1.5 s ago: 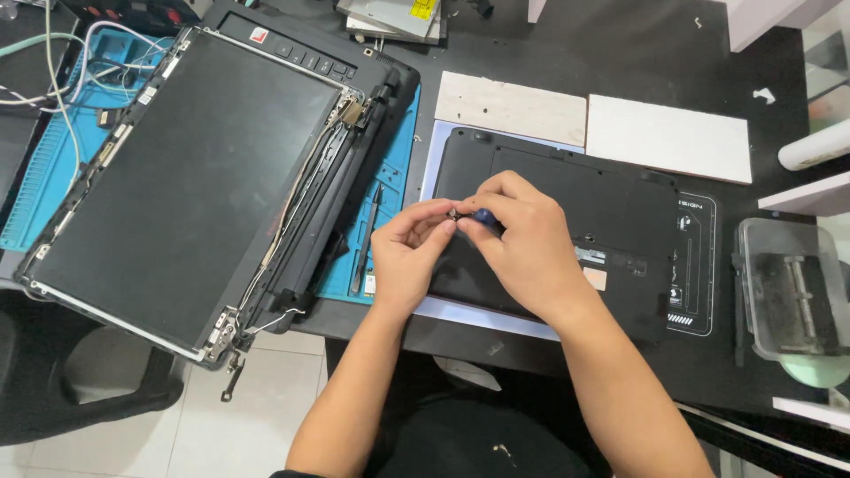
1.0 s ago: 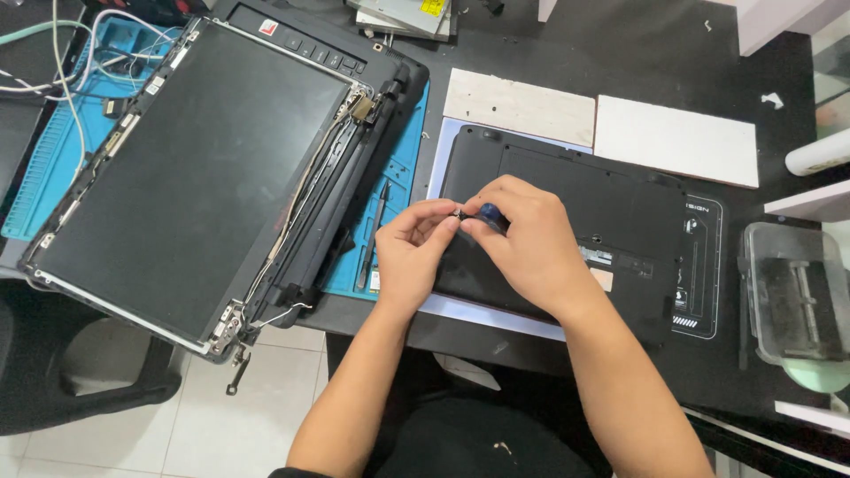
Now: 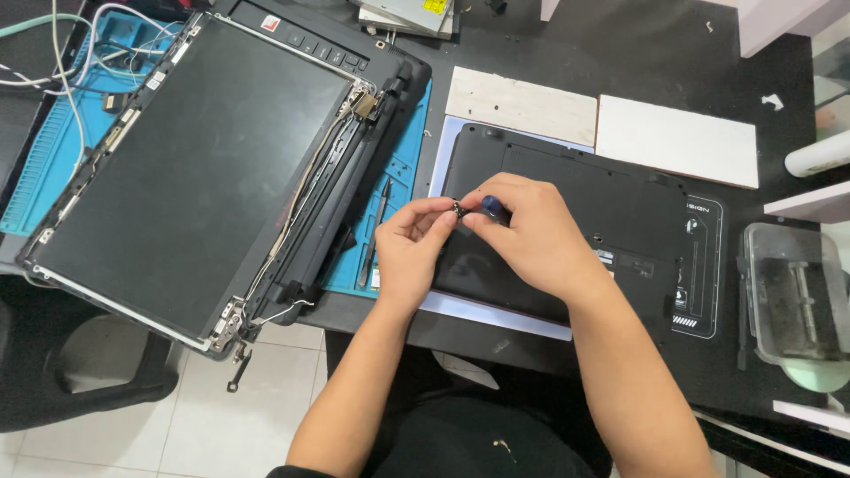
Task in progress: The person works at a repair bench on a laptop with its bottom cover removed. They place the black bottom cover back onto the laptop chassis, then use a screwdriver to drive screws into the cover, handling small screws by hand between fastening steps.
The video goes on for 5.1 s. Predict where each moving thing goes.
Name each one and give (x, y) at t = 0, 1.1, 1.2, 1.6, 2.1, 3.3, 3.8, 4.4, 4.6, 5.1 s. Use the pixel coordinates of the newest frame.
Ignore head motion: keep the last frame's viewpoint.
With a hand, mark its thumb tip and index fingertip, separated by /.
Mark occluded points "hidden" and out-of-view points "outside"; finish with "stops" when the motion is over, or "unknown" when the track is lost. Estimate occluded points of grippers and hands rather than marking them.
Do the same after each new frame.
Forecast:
screwdriver with black handle and blue cap: (493, 207) (475, 209) (477, 208) (484, 205) (488, 212) (478, 234) (482, 226) (477, 219) (476, 217) (562, 221)
small magnet with a cluster of screws: (457, 208) (453, 206) (455, 207) (455, 208) (456, 207) (457, 209) (458, 209) (461, 213) (463, 212) (436, 195)
left hand: (451, 217)/(451, 203) (450, 215)/(449, 203) (450, 216)/(450, 202) (456, 223)/(449, 200) (455, 223)/(448, 199) (456, 223)/(449, 209) (458, 223)/(450, 208) (459, 223)/(453, 212) (461, 224)/(455, 212) (432, 209)/(428, 196)
right hand: (470, 217)/(468, 205) (462, 219)/(468, 211) (464, 215)/(467, 207) (473, 208)/(467, 204) (472, 216)/(464, 198) (471, 228)/(468, 214) (471, 225)/(472, 213) (473, 223)/(474, 211) (470, 225)/(477, 212) (538, 220)/(542, 216)

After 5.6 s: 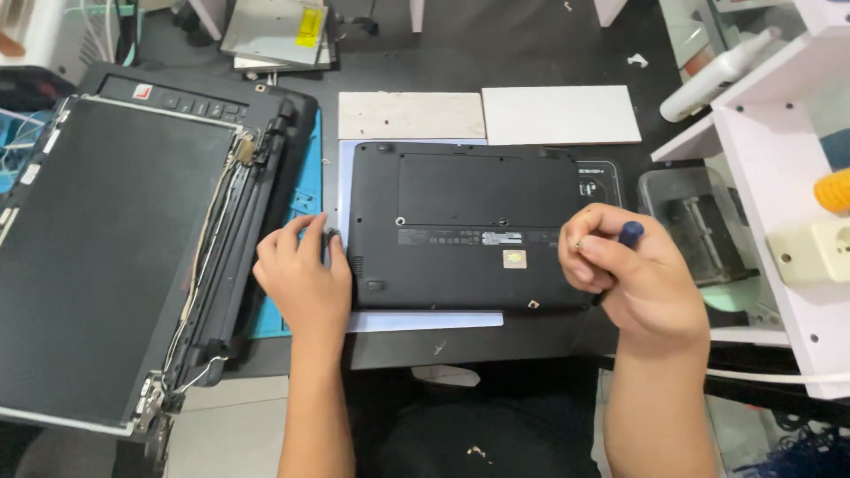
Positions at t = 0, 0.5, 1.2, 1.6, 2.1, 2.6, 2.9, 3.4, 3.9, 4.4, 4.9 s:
screwdriver with black handle and blue cap: (627, 239) (587, 277) (750, 303) (709, 310) (702, 326) (697, 321) (670, 294) (551, 266) (497, 270) (480, 272) (470, 272)
tiny screw: (578, 246) (549, 268) (548, 295) (548, 308) (559, 333) (555, 328) (547, 324) (455, 310) (429, 309) (428, 310) hidden
left hand: (340, 243)/(330, 220) (547, 273)/(550, 253) (533, 282)/(525, 276) (542, 310)/(532, 308) (553, 333)/(542, 329) (551, 335)/(540, 329) (543, 333)/(533, 327) (447, 319)/(433, 285) (431, 317)/(426, 293) (430, 316)/(425, 292) (483, 280)/(479, 265)
right hand: (587, 242)/(579, 247) (553, 266)/(546, 270) outside/(776, 291) (806, 285)/(804, 280) (770, 294)/(780, 298) (765, 281)/(780, 301) (719, 274)/(766, 255) (577, 239)/(613, 208) (513, 246)/(530, 225) (490, 247)/(502, 222) (456, 256)/(493, 225)

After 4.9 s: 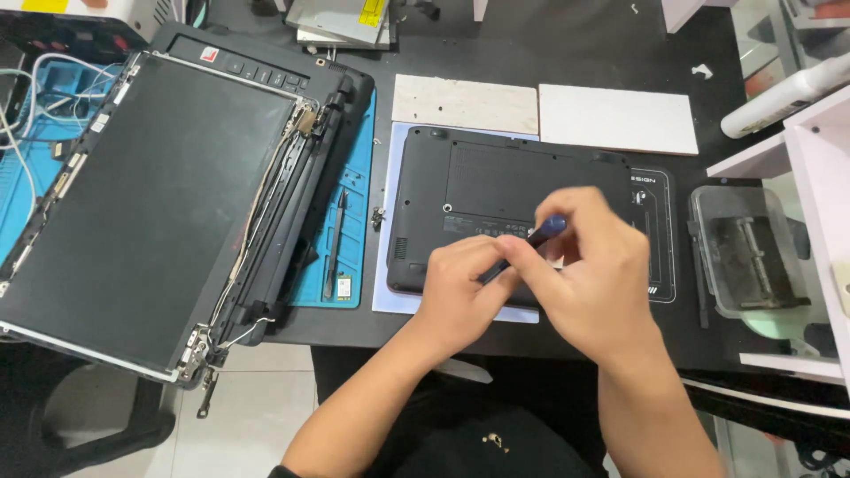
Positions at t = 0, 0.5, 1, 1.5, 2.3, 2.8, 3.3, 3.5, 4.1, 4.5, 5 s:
screwdriver with black handle and blue cap: (511, 258) (513, 253) (512, 250) (505, 257) (525, 264) (517, 277) (519, 282) (515, 278) (679, 261) (693, 272) (541, 277)
small magnet with a cluster of screws: (377, 218) (377, 218) (377, 218) (377, 218) (377, 218) (377, 218) (377, 218) (377, 218) (377, 218) (370, 207) (487, 268)
left hand: (521, 268)/(518, 252) (501, 271)/(509, 254) (493, 269)/(514, 262) (497, 283)/(509, 262) (496, 286)/(514, 261) (440, 272)/(437, 255) (491, 294)/(481, 288) (492, 291)/(489, 283) (371, 228)/(369, 196) (370, 220)/(366, 205) (484, 276)/(474, 253)
right hand: (502, 238)/(545, 210) (509, 257)/(526, 214) (498, 255)/(512, 229) (508, 248)/(536, 237) (501, 280)/(504, 237) (482, 269)/(511, 249) (472, 273)/(502, 252) (490, 284)/(487, 260) (716, 252)/(703, 240) (736, 254)/(724, 253) (501, 292)/(509, 273)

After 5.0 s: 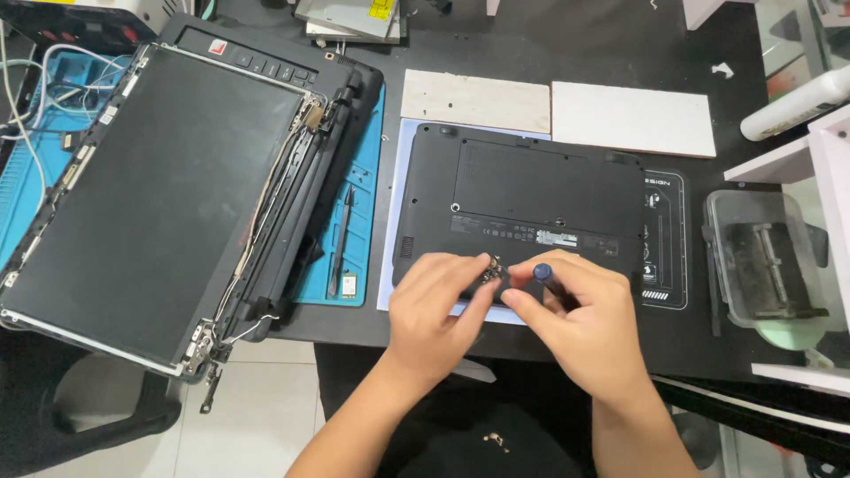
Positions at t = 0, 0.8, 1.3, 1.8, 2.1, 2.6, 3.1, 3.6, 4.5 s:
screwdriver with black handle and blue cap: (549, 280) (540, 302) (529, 289) (568, 261) (656, 270) (657, 274) (621, 319) (599, 327) (684, 334)
small magnet with a cluster of screws: (494, 270) (508, 281) (505, 280) (493, 269) (381, 224) (371, 215) (360, 206) stops
tiny screw: hidden hidden hidden (534, 268) (586, 276) (585, 272) (568, 305) (547, 276) hidden
left hand: (491, 278)/(481, 255) (505, 289)/(505, 265) (505, 290)/(503, 264) (494, 282)/(490, 258) (385, 233)/(378, 219) (389, 233)/(366, 203) (554, 321)/(567, 300) (548, 288)/(553, 276) (547, 300)/(543, 300)
right hand: (508, 295)/(516, 276) (523, 286)/(523, 269) (530, 291)/(523, 273) (542, 275)/(543, 269) (595, 283)/(601, 279) (595, 276)/(605, 271) (568, 312)/(575, 302) (568, 314)/(555, 281) (709, 316)/(664, 300)

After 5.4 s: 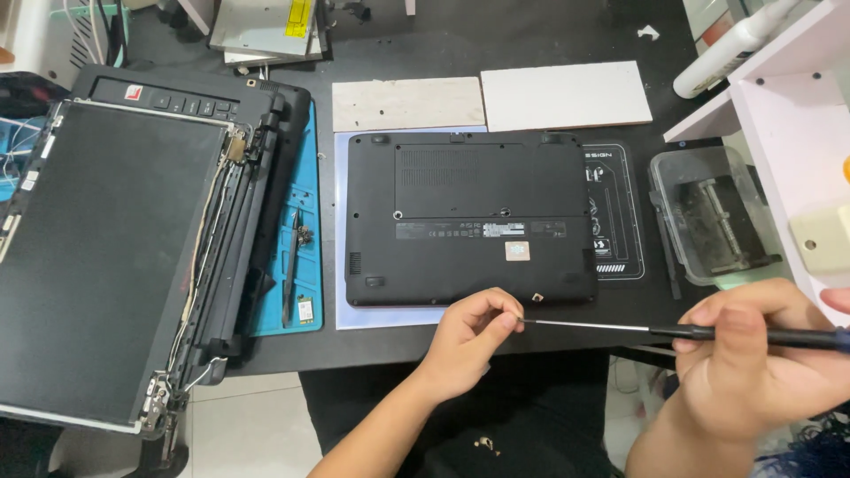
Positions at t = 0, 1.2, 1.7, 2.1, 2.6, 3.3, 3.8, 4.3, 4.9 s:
screwdriver with black handle and blue cap: (691, 332) (681, 301) (736, 288) (710, 280) (697, 287) (696, 278) (681, 267) (686, 281) (697, 279)
tiny screw: (522, 320) (529, 317) (607, 301) (590, 298) (591, 300) hidden hidden hidden hidden
left hand: (515, 317)/(517, 321) (516, 316)/(523, 318) (550, 350)/(554, 306) (548, 352)/(558, 296) (552, 350)/(558, 297) (668, 288)/(686, 274) (668, 293)/(687, 270) (688, 314)/(691, 274) (683, 303)/(677, 284)
right hand: (741, 309)/(810, 293) (731, 298)/(780, 263) (774, 277)/(827, 241) (748, 266)/(798, 241) (721, 268)/(767, 246) (722, 269)/(767, 219) (721, 277)/(747, 260) (708, 275)/(744, 269) (691, 264)/(735, 240)

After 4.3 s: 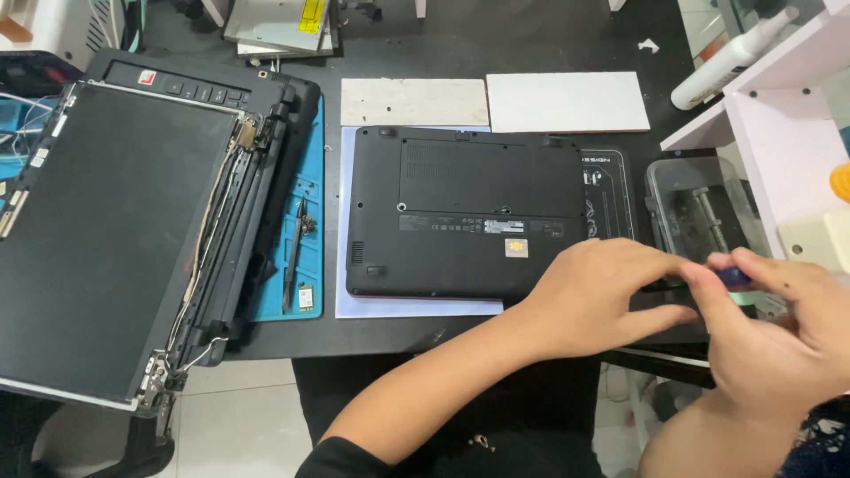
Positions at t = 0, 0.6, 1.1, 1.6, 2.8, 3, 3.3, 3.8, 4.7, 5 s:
screwdriver with black handle and blue cap: (680, 279) (691, 276) (681, 280) (709, 281) (502, 256) (547, 225) (565, 224) (435, 204) (351, 230) (337, 255)
small magnet with a cluster of screws: (308, 224) (308, 224) (308, 224) (308, 224) (308, 224) hidden hidden hidden (326, 229) (326, 226)
left hand: (682, 309)/(686, 272) (677, 300)/(672, 282) (663, 296)/(679, 269) (557, 299)/(561, 268) (421, 278)/(420, 256) (334, 246)/(319, 224) (329, 239)/(311, 222) (314, 229)/(306, 223) (323, 236)/(317, 219) (325, 236)/(319, 217)
right hand: (701, 274)/(735, 269) (685, 263)/(727, 239) (698, 285)/(726, 246) (675, 272)/(729, 283) (534, 263)/(517, 263) (552, 257)/(540, 242) (543, 257)/(550, 245) (389, 231)/(402, 241) (331, 236)/(329, 223) (331, 236)/(334, 225)

